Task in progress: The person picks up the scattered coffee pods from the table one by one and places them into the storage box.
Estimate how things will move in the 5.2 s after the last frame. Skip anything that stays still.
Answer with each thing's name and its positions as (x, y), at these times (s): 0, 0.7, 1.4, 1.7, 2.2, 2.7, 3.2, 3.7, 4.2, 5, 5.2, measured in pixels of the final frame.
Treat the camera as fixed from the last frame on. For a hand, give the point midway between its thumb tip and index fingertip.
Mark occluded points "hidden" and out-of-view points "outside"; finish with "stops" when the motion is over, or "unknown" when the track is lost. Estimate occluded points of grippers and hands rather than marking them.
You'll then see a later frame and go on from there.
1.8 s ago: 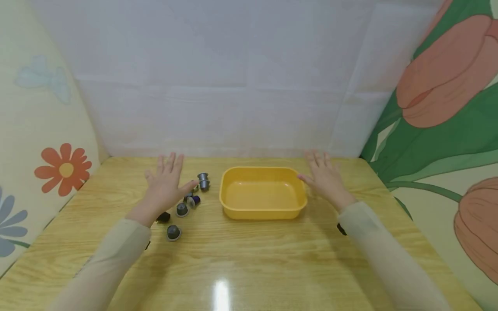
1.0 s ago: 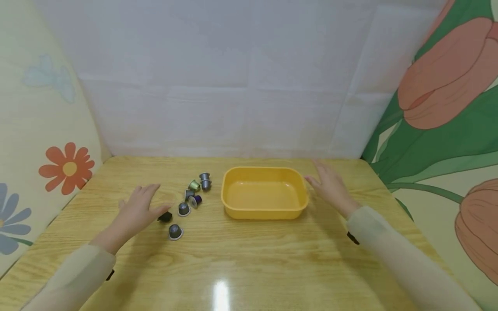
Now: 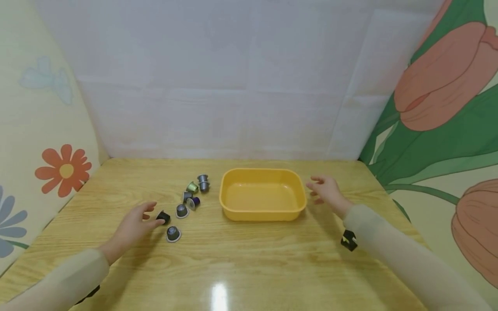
black coffee pod: (163, 218) (163, 218) (163, 217) (163, 216) (161, 214) (166, 210) (176, 202) (194, 195) (208, 189) (224, 187) (227, 187)
left hand: (152, 212) (155, 214) (159, 215) (158, 215) (157, 212) (162, 209) (174, 200) (189, 194) (204, 190) (219, 186) (222, 188)
right hand: (301, 180) (297, 185) (294, 188) (294, 188) stops

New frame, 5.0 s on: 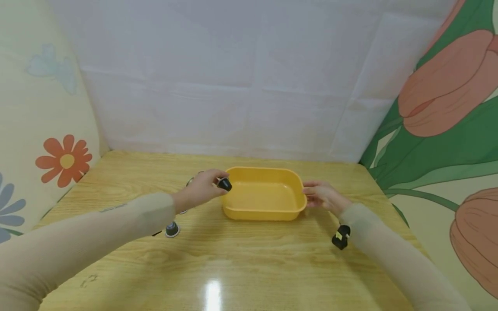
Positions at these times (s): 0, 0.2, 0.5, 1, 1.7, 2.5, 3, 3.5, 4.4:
black coffee pod: (225, 184) (229, 185) (234, 186) (241, 187) (252, 188) (259, 189) (265, 189) (268, 189) (274, 194)
left hand: (220, 184) (223, 185) (228, 186) (236, 186) (246, 188) (253, 189) (260, 189) (262, 189) (270, 194)

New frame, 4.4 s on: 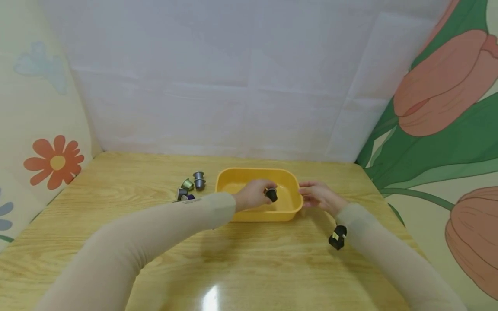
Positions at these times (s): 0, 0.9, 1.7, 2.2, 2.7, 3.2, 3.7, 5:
black coffee pod: (271, 194) (268, 206) stops
left hand: (266, 195) (266, 195) (258, 189) (251, 187) (241, 185) (234, 187) (225, 187) (200, 189)

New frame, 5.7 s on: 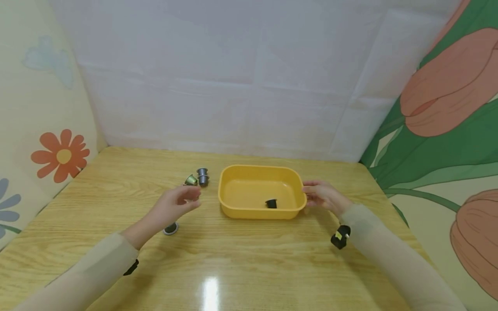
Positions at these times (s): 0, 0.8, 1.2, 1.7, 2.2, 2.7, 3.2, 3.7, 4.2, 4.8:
dark gray coffee pod with silver rim: (170, 227) (170, 227) (170, 227) (170, 227) (170, 227) (170, 227) (171, 225) (170, 224) (173, 227) (181, 224)
left hand: (192, 196) (188, 200) (187, 201) (182, 207) (177, 213) (172, 219) (170, 222) (167, 224) (169, 224) (177, 222)

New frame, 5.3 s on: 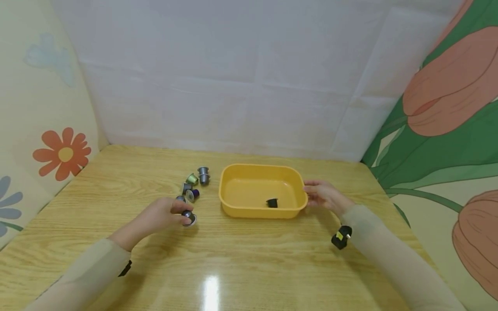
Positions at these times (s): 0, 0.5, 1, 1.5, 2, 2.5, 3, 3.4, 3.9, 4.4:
dark gray coffee pod with silver rim: (188, 218) (195, 215) (200, 212) (205, 209) (212, 205) (218, 201) (223, 195) (228, 193) (231, 191) (233, 191)
left hand: (185, 216) (192, 213) (197, 209) (202, 205) (208, 201) (212, 197) (218, 191) (222, 189) (226, 187) (230, 186)

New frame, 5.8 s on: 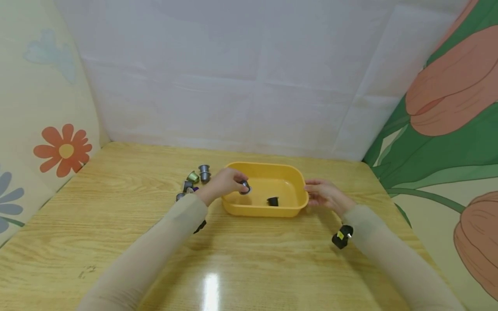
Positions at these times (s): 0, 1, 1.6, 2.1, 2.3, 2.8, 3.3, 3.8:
dark gray coffee pod with silver rim: (244, 187) (244, 200) stops
left hand: (240, 184) (239, 184) (227, 181) (214, 181) (209, 182) (199, 184) (186, 188) (180, 189)

